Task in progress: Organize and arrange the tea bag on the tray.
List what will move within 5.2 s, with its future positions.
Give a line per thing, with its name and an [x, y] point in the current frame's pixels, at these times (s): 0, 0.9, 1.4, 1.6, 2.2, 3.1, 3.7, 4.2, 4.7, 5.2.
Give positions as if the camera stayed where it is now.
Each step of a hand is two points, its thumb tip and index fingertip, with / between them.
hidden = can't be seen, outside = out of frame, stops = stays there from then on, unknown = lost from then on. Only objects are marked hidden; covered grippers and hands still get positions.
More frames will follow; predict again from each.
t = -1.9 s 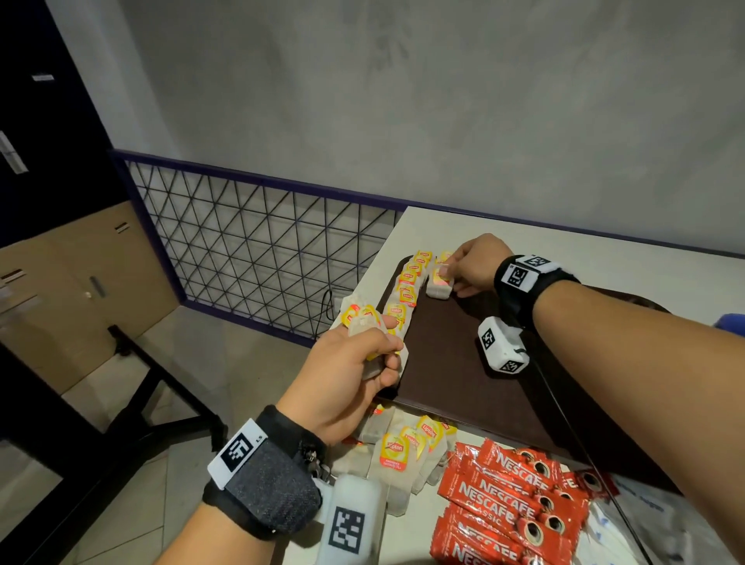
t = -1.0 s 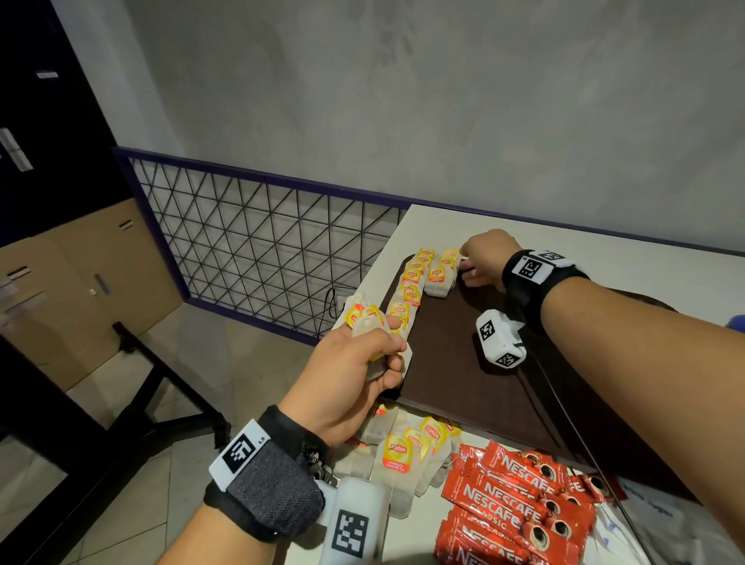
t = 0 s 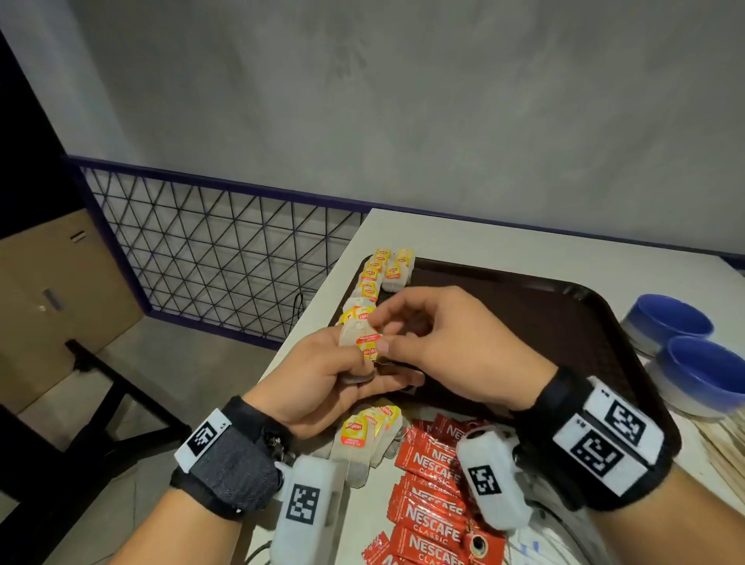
tea bag with loose string: [362, 348] [396, 340] [377, 341] [371, 340] [367, 341] [349, 318] [362, 324] [357, 322] [357, 320] [377, 347]
tea bag with yellow tag: [353, 331] [345, 321] [341, 319] [333, 314] [326, 313] [307, 302] [319, 305] [313, 306] [314, 303] [339, 317]
left hand: [372, 374]/[404, 339] [380, 324]/[387, 334] [371, 336]/[385, 330] [366, 333]/[372, 331] [364, 319]/[369, 318] [342, 302]/[351, 303] [349, 307]/[362, 309] [350, 302]/[356, 307] [347, 305]/[360, 302] [372, 333]/[387, 325]
right hand: [378, 342]/[371, 325] [410, 336]/[400, 331] [410, 339]/[402, 319] [422, 316]/[413, 310] [419, 329]/[409, 315] [402, 368]/[393, 367] [390, 382]/[381, 382] [375, 406]/[364, 406] [379, 403]/[373, 404] [426, 319]/[415, 320]

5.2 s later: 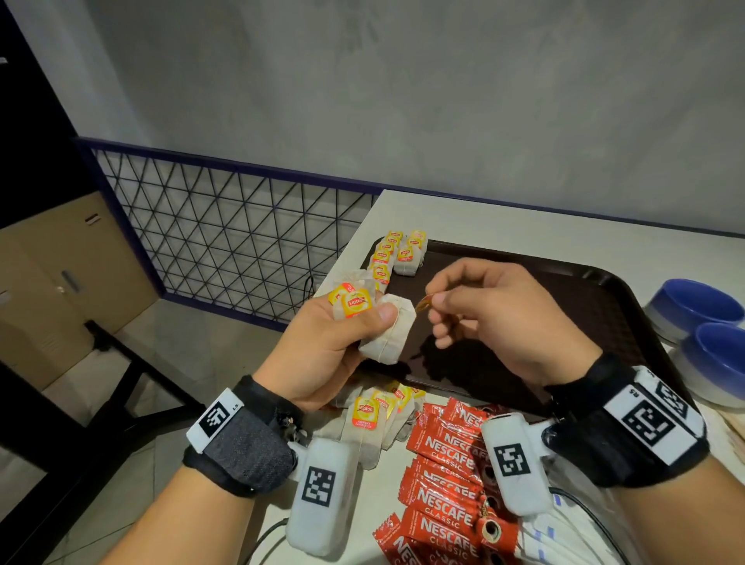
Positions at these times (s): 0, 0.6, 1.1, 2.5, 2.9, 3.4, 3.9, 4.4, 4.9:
tea bag with loose string: [389, 328] [399, 351] [391, 338] [399, 338] [407, 316] [405, 285] [401, 271] [401, 272] [399, 266]
tea bag with yellow tag: [350, 298] [369, 316] [359, 306] [357, 303] [366, 314] [352, 301] [342, 297] [342, 298] [367, 290]
left hand: [385, 314]/[400, 307] [400, 332]/[411, 324] [386, 313]/[398, 308] [396, 328]/[398, 309] [410, 350]/[413, 322] [385, 326]/[389, 309] [342, 337]/[360, 307] [343, 334]/[363, 302] [376, 322]/[397, 303]
right hand: [440, 301]/[429, 301] [428, 304]/[426, 281] [403, 325]/[406, 314] [410, 309]/[402, 296] [418, 298]/[416, 298] [414, 269]/[412, 268] [406, 264]/[409, 264] [406, 257]/[412, 256] [405, 259]/[403, 257]

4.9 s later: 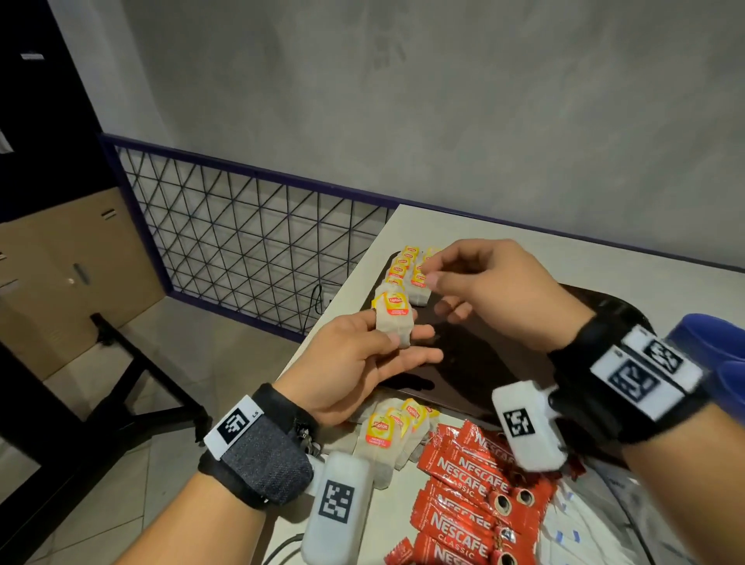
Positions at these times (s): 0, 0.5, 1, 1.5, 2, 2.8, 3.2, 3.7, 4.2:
tea bag with yellow tag: [396, 317] [423, 334] [418, 336] [438, 313] [415, 307] [419, 302] stops
tea bag with yellow tag: [388, 305] [415, 318] [411, 312] [385, 313] [367, 302] [391, 306] [414, 335] [423, 341] [425, 346]
left hand: [396, 338]/[417, 320] [416, 350]/[443, 345] [412, 344]/[432, 335] [378, 325]/[401, 316] [366, 312]/[375, 302] [387, 317]/[395, 315] [407, 320]/[405, 334] [410, 334]/[425, 339] [414, 339]/[421, 339]
right hand: [429, 277]/[426, 275] [439, 327]/[446, 302] [431, 330]/[438, 320] [443, 297]/[453, 287] [423, 298]/[423, 287] [404, 269]/[405, 270] [422, 331]/[409, 310] [443, 334]/[435, 315] [441, 332]/[441, 329]

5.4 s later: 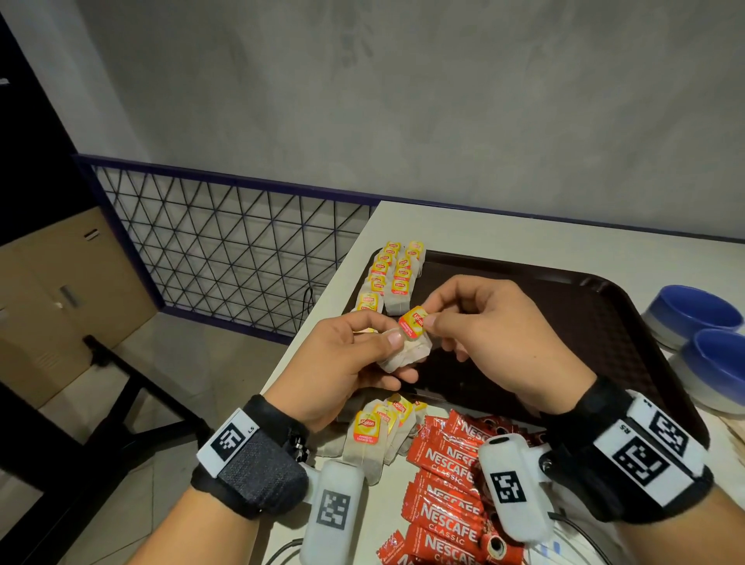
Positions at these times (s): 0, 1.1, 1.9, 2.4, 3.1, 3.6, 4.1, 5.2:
tea bag with yellow tag: [406, 343] [395, 346] [394, 339] [396, 343] [401, 323] [400, 312] [395, 307] [388, 306]
left hand: [400, 335]/[403, 338] [396, 338]/[403, 326] [388, 324]/[382, 327] [400, 341]/[404, 330] [400, 338]/[394, 313] [338, 300]/[330, 286] stops
right hand: [428, 318]/[423, 317] [436, 318]/[433, 324] [415, 341]/[417, 348] [418, 338]/[423, 338] [416, 305]/[416, 303] [410, 300]/[408, 297] [411, 281]/[408, 282] [388, 308]/[380, 283]

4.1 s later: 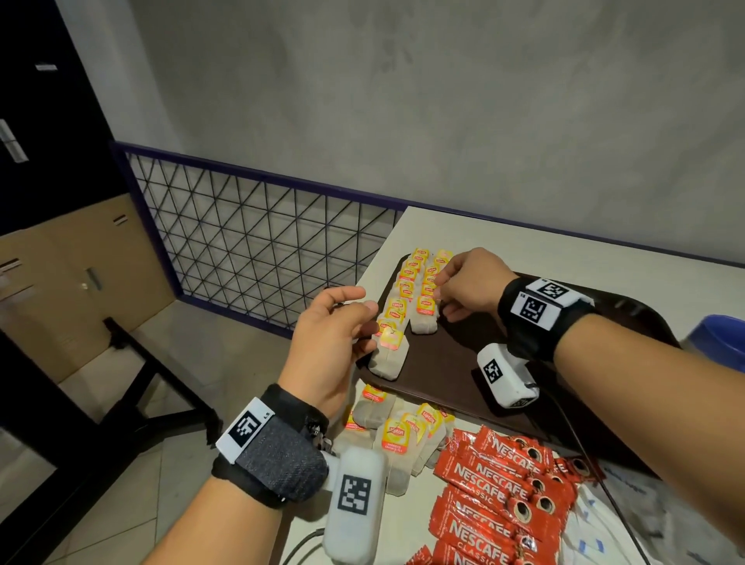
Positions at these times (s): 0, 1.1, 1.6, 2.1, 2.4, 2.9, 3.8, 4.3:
left hand: [372, 306]/[366, 291] [372, 307]/[367, 293] [373, 307]/[368, 295] [374, 308]/[368, 295] [372, 313]/[366, 303] [377, 315]/[382, 317] [391, 372]/[402, 359] [393, 458]/[395, 425]
right hand: [442, 290]/[438, 291] [417, 316]/[410, 290] [428, 293]/[438, 296] [441, 291]/[446, 299] [409, 353]/[422, 362] [398, 354]/[418, 363] [439, 428]/[453, 428] [425, 415]/[431, 435]

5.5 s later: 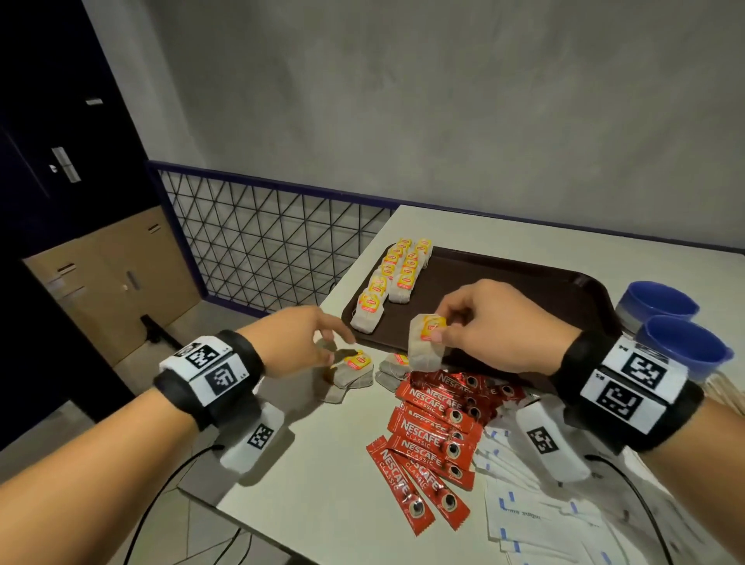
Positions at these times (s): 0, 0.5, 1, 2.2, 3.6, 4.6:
stack of tea bags: [426, 341] [421, 358] [415, 368] [398, 365] [411, 364] [401, 372]
tea bag with yellow tag: [353, 369] [353, 382] [355, 389] [395, 365] [409, 363] [401, 372]
tea bag with yellow tag: hidden hidden hidden [357, 387] [361, 379] [398, 369]
left hand: [336, 355]/[355, 347] [349, 367]/[370, 345] [348, 386]/[366, 371] [408, 363]/[399, 340] [358, 393]/[368, 351] [390, 348]/[398, 327]
right hand: [427, 330]/[432, 332] [421, 345]/[424, 347] [413, 355]/[417, 356] [398, 347]/[400, 350] [414, 357]/[415, 348] [407, 361]/[403, 342]

